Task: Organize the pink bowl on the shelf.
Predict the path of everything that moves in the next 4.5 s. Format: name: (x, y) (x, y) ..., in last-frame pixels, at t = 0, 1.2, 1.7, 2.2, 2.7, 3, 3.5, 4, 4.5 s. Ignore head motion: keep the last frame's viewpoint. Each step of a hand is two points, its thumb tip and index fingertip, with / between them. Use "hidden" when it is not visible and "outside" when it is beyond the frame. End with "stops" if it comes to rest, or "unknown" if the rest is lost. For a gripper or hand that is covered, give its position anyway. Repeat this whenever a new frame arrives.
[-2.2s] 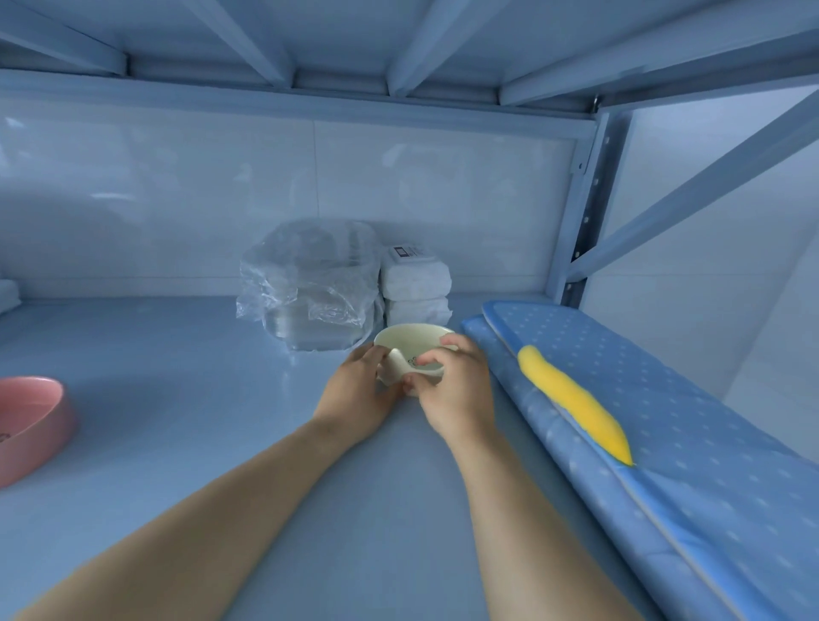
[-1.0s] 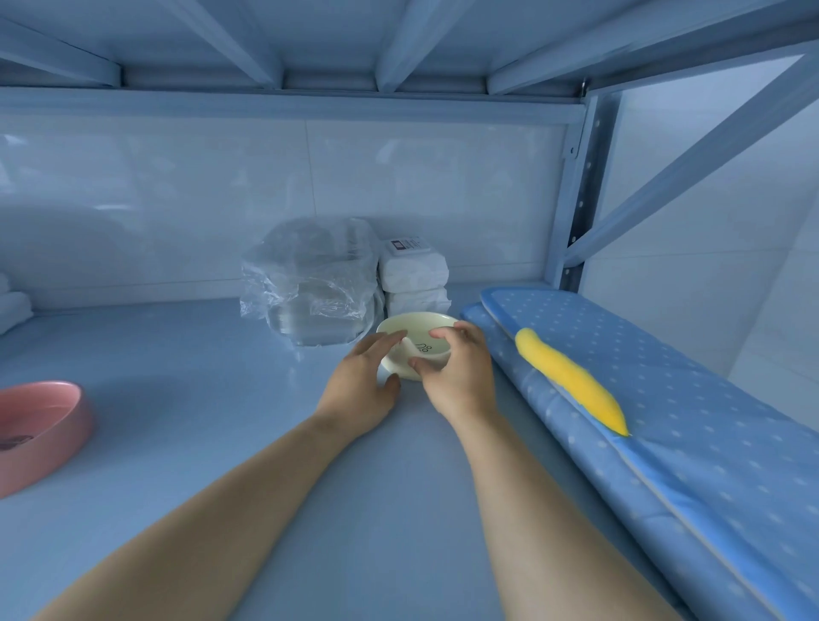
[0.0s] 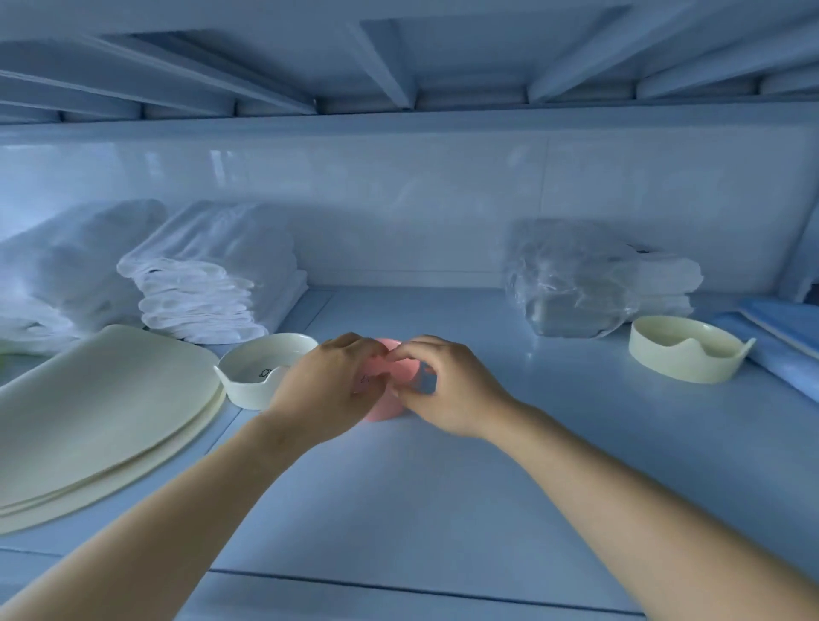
beige bowl: (687, 348) (687, 348) (687, 348) (699, 347) (701, 351) (699, 351) (695, 353) (707, 357) (701, 357)
pink bowl: (384, 379) (550, 362) (562, 362) (571, 361) (578, 360) (583, 359) (590, 360) (598, 358) (603, 359)
left hand: (383, 370)/(392, 354) (572, 380)/(584, 363) (601, 388)/(618, 366) (617, 386)/(623, 367) (618, 387)/(624, 365) (619, 387)/(634, 365) (619, 387)/(636, 364) (614, 388)/(640, 364) (604, 387)/(636, 364)
right hand: (392, 385)/(382, 364) (613, 373)/(605, 366) (646, 361)/(663, 338) (688, 364)/(692, 344) (697, 364)/(705, 348) (693, 361)/(700, 345) (701, 372)/(693, 352) (686, 361)/(667, 349) (705, 372)/(673, 361)

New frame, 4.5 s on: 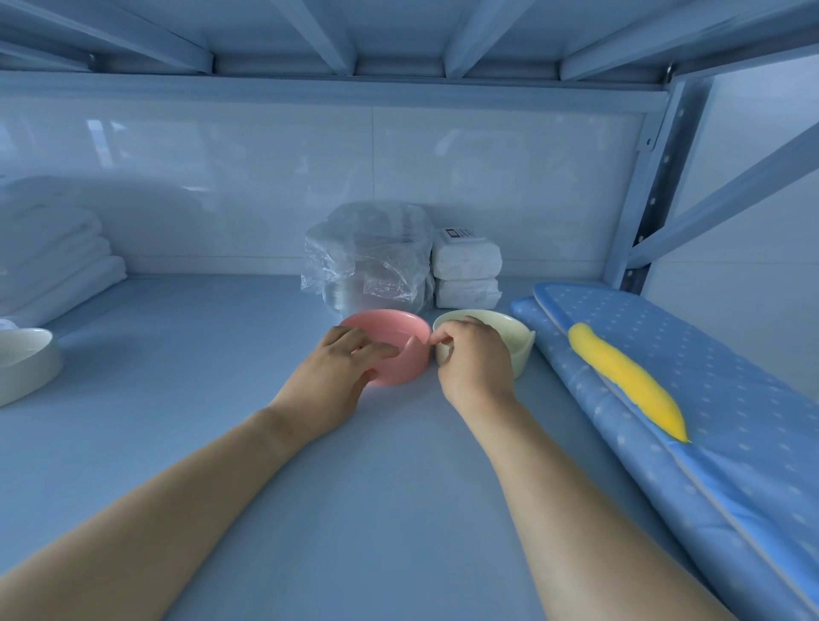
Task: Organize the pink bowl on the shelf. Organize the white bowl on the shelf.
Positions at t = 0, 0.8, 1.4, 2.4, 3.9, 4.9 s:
white bowl: (23, 364) (23, 364) (23, 364) (49, 366) (478, 302) (477, 314)
left hand: (367, 376)/(394, 351) (311, 343)/(318, 304) outside outside (465, 345)/(443, 284) (458, 353)/(444, 295)
right hand: (456, 356)/(433, 346) (366, 335)/(356, 322) outside outside (490, 327)/(492, 323) (483, 336)/(481, 324)

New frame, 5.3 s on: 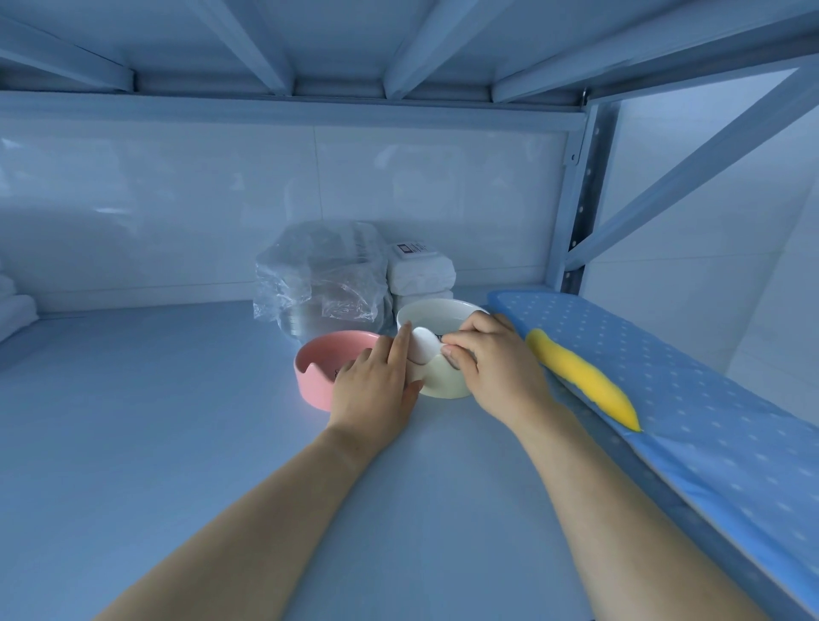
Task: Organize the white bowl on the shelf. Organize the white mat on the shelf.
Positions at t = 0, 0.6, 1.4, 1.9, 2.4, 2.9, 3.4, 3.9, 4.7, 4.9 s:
folded off-white mat: outside outside outside outside outside outside outside outside (61, 420) (51, 424)
left hand: (419, 369)/(402, 310) (338, 367)/(344, 323) outside outside outside outside outside outside (40, 385)/(67, 373) (18, 406)/(59, 378)
right hand: (445, 343)/(445, 349) (367, 351)/(358, 333) outside outside outside outside outside outside (86, 390)/(93, 347) (88, 413)/(99, 386)

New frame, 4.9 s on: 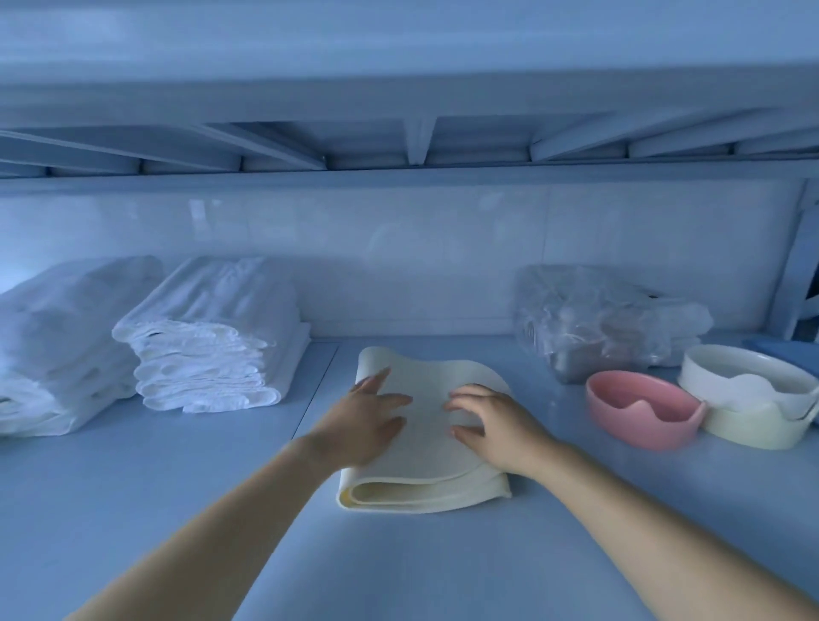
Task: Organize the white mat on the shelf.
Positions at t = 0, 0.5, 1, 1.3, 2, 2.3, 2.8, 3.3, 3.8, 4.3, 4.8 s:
folded off-white mat: (422, 433) (425, 427) (428, 429) (428, 424) (428, 403) (423, 395) (431, 418) stops
left hand: (402, 415)/(412, 394) (424, 442)/(428, 447) (436, 512)/(436, 473) (418, 505)/(429, 492) (410, 445)/(430, 426) (394, 427)/(412, 412) (438, 484)/(436, 457) (411, 483)/(420, 445) (407, 453)/(415, 442) (387, 474)/(420, 458) (401, 460)/(430, 449)
right hand: (447, 426)/(442, 404) (454, 474)/(449, 440) (463, 514)/(454, 461) (491, 483)/(459, 437) (540, 435)/(489, 415) (530, 395)/(486, 382) (530, 449)/(489, 435) (464, 487)/(459, 449) (451, 450)/(449, 455) (454, 436)/(459, 450) (459, 452)/(454, 458)

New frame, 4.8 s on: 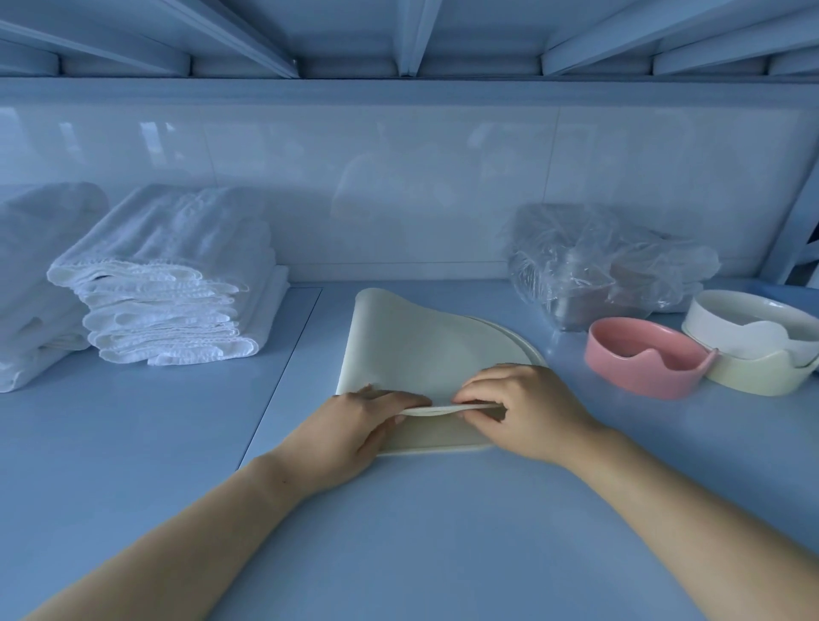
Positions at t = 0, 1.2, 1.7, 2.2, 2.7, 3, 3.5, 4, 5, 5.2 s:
folded off-white mat: (431, 369) (434, 362) (449, 340) (470, 309) (478, 314) (477, 313) (475, 309) (481, 298) (498, 313) (496, 317)
left hand: (396, 415)/(427, 402) (382, 423)/(419, 388) (382, 391)/(428, 361) (411, 354)/(445, 324) (463, 363)/(451, 344) (450, 359)/(453, 355) (442, 360)/(456, 350) (451, 329)/(462, 315) (459, 354)/(450, 352) (455, 366)/(448, 354)
right hand: (460, 405)/(452, 410) (474, 414)/(444, 396) (508, 384)/(463, 370) (510, 341)/(478, 330) (509, 354)/(484, 341) (507, 365)/(486, 359) (530, 359)/(511, 360) (519, 332)/(506, 335) (474, 353)/(481, 364) (474, 358)/(471, 360)

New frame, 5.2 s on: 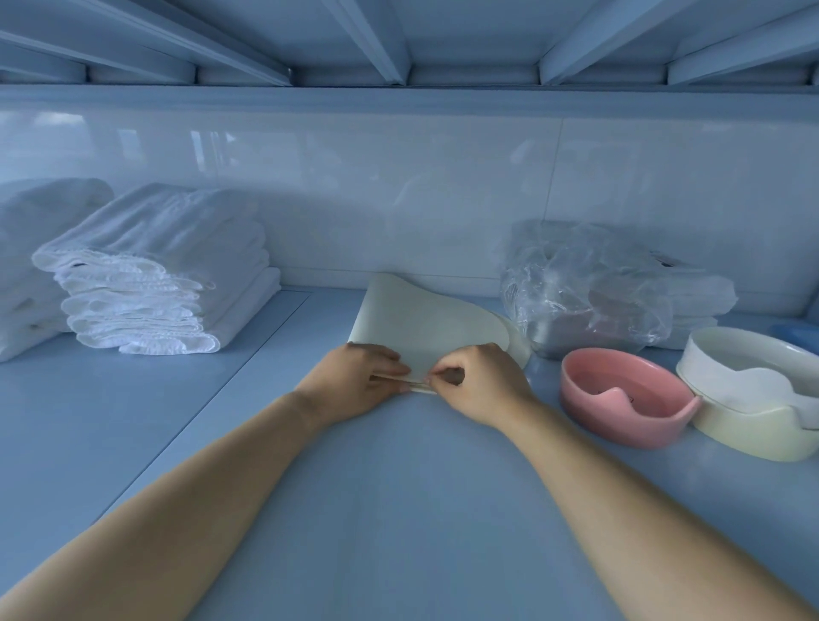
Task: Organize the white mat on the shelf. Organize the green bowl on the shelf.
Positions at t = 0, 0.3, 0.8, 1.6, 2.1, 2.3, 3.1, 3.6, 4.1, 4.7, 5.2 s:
green bowl: hidden hidden outside outside outside outside outside outside (235, 351) (429, 309) (431, 334)
left hand: (406, 384)/(405, 370) (340, 380)/(346, 354) (93, 384)/(111, 364) outside outside outside outside outside (217, 380)/(234, 343) (425, 344)/(432, 318) (429, 362)/(431, 338)
right hand: (427, 377)/(428, 379) (349, 371)/(352, 365) (113, 380)/(117, 371) outside outside outside outside outside (271, 369)/(268, 333) (452, 343)/(463, 324) (456, 358)/(459, 341)

